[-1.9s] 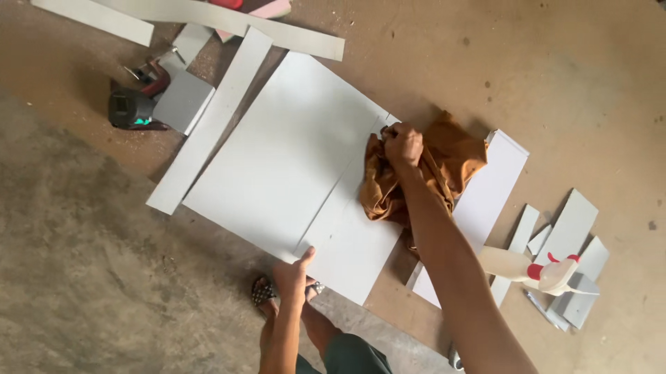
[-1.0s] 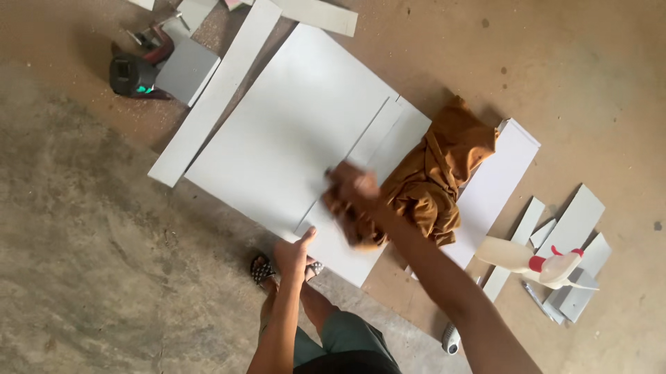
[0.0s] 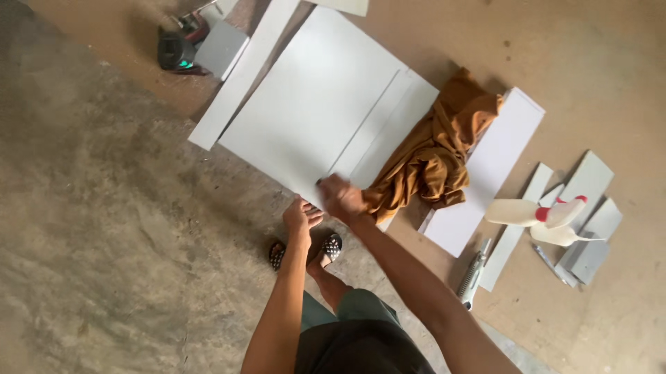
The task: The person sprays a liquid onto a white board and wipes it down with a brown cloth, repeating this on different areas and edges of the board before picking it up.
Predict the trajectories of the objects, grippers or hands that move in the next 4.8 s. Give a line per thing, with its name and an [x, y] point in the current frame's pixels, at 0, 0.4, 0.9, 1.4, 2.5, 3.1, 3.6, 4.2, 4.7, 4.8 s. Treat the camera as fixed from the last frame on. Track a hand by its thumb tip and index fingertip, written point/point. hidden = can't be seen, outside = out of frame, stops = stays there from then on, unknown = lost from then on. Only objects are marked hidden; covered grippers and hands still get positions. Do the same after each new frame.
large white board: [328, 116] [331, 117] [332, 122] [313, 61] outside [352, 43] [350, 17] [350, 14] [346, 18] [340, 20]
brown cloth: [437, 151] [451, 161] [478, 168] [454, 154] [576, 72] stops
spray bottle with red collar: [533, 213] [533, 213] [533, 213] [533, 213] [533, 213] [483, 160] [428, 130] [423, 125] [429, 121] [447, 119]
left hand: [296, 195]/[310, 200] [313, 194]/[312, 200] [340, 175]/[330, 182] [274, 17]/[257, 40] [301, 47]/[311, 87] [351, 91]/[348, 99] [359, 71]/[368, 73] [361, 65]/[365, 73] [359, 73]/[366, 77] [350, 82]/[358, 84]
right hand: [317, 188]/[321, 189] [328, 216]/[328, 216] [460, 212]/[459, 210] [442, 221]/[441, 216] [522, 202]/[578, 207] [471, 143]/[481, 102] [413, 102]/[412, 95] [410, 102]/[411, 96] [410, 100]/[412, 71] [433, 105]/[458, 59]

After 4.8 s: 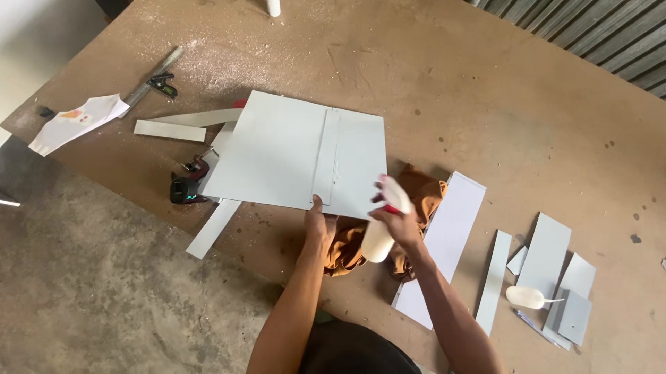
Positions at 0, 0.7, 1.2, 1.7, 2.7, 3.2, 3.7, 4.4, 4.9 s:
large white board: [302, 154] [301, 168] [297, 161] [299, 159] [296, 158] stops
spray bottle with red collar: [384, 222] [504, 263] [506, 258] stops
left hand: [315, 195]/[323, 194] [300, 226]/[301, 227] [296, 233]/[296, 231] [301, 228]/[304, 225] stops
right hand: [369, 215]/[381, 181] [506, 242]/[514, 248] [330, 238]/[323, 219] [325, 222]/[317, 203] [331, 229]/[316, 208] [331, 228]/[315, 207] [328, 226]/[314, 202] [331, 232]/[312, 208] [326, 222]/[315, 199]

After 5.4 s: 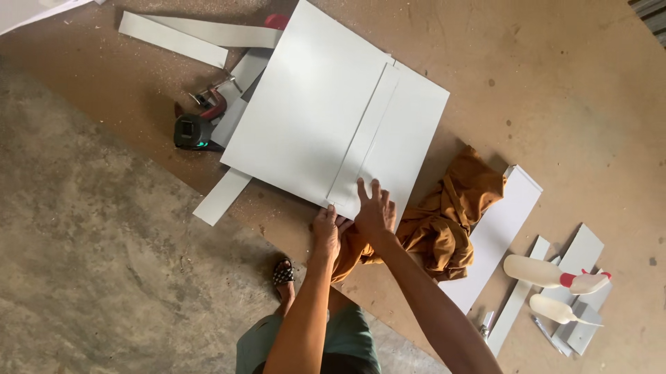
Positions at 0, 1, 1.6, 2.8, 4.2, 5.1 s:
right hand: [369, 211]/[360, 181] [368, 216]/[356, 184] [374, 193]/[368, 159] [390, 156]/[381, 133] [406, 116]/[398, 86] [402, 120]/[396, 91]

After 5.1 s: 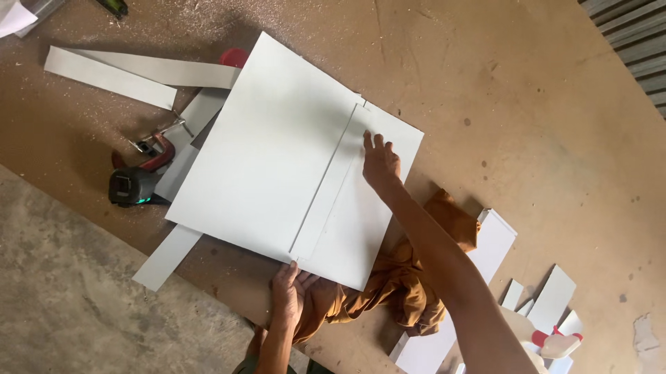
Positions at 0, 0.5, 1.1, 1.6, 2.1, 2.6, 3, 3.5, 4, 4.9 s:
brown cloth: [404, 283] [404, 283] [404, 283] [404, 283] [404, 283] [404, 283] [407, 320] [418, 295] [421, 286] [430, 237]
left hand: [294, 262]/[300, 256] [293, 263]/[298, 259] [292, 263]/[295, 261] [293, 262]/[298, 256] [293, 258]/[301, 257] [289, 253]/[294, 254] [278, 255]/[289, 257] [293, 253]/[287, 257] [293, 248]/[287, 261] [291, 251]/[286, 269]
right hand: [374, 162]/[368, 132] [376, 150]/[373, 120] [377, 152]/[373, 122] [374, 157]/[371, 126] [394, 188]/[391, 143] [296, 344]/[304, 337] [308, 349]/[309, 339] [435, 288]/[431, 294] [306, 250]/[306, 251] [355, 157]/[355, 166]

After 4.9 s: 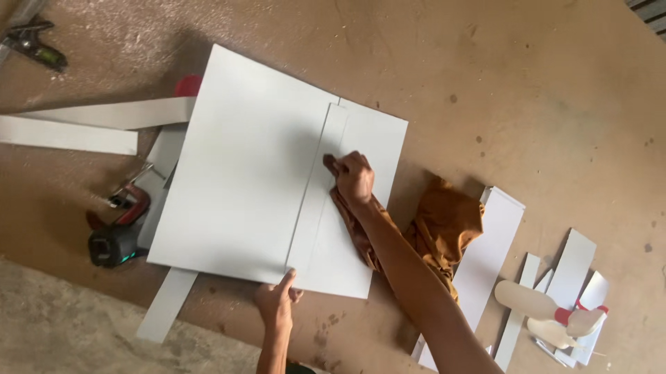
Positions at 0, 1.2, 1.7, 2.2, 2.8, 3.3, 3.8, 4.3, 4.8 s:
large white board: [279, 175] [280, 186] [285, 187] [288, 171] [285, 174] [282, 177] [289, 180] stops
brown cloth: [432, 234] [410, 227] [401, 232] [419, 228] [411, 245] [416, 239] [407, 228] [413, 253] [440, 297]
left hand: [293, 272]/[292, 291] [295, 269]/[290, 290] [293, 267]/[297, 283] [282, 265]/[285, 274] [250, 267]/[288, 264] [292, 261]/[291, 279] [294, 260]/[290, 284] [270, 275]/[276, 264] [309, 231]/[307, 233]
right hand: [340, 161]/[342, 169] [343, 99]/[335, 97] [370, 114]/[360, 106] [322, 154]/[323, 155] [298, 234]/[301, 236] [303, 202]/[307, 202] [338, 110]/[339, 109] [297, 279]/[297, 283] [479, 345]/[470, 336]

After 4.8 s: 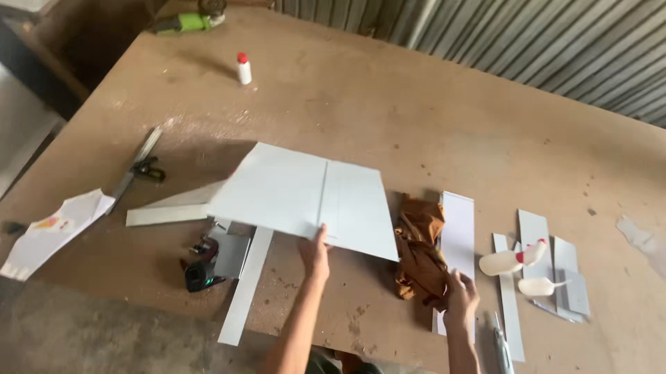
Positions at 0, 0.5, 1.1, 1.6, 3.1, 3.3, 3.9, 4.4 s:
large white board: [307, 197] [277, 188] [312, 274] [289, 290] [311, 204] [326, 214] [327, 225] [325, 228]
brown cloth: [421, 249] [416, 256] [389, 257] [349, 218] [335, 283] [352, 282] [380, 292] [377, 293]
left hand: [325, 224]/[325, 229] [251, 213]/[240, 214] [312, 253]/[302, 252] [288, 242]/[286, 240] [289, 187]/[284, 201] [319, 194]/[302, 208] [312, 195]/[293, 205] [310, 218]/[284, 224]
right hand: [455, 269]/[451, 271] [411, 282]/[411, 278] [417, 240]/[425, 201] [317, 236]/[352, 203] [334, 290]/[317, 268] [360, 267]/[335, 245] [434, 251]/[405, 250] [360, 285]/[369, 251]

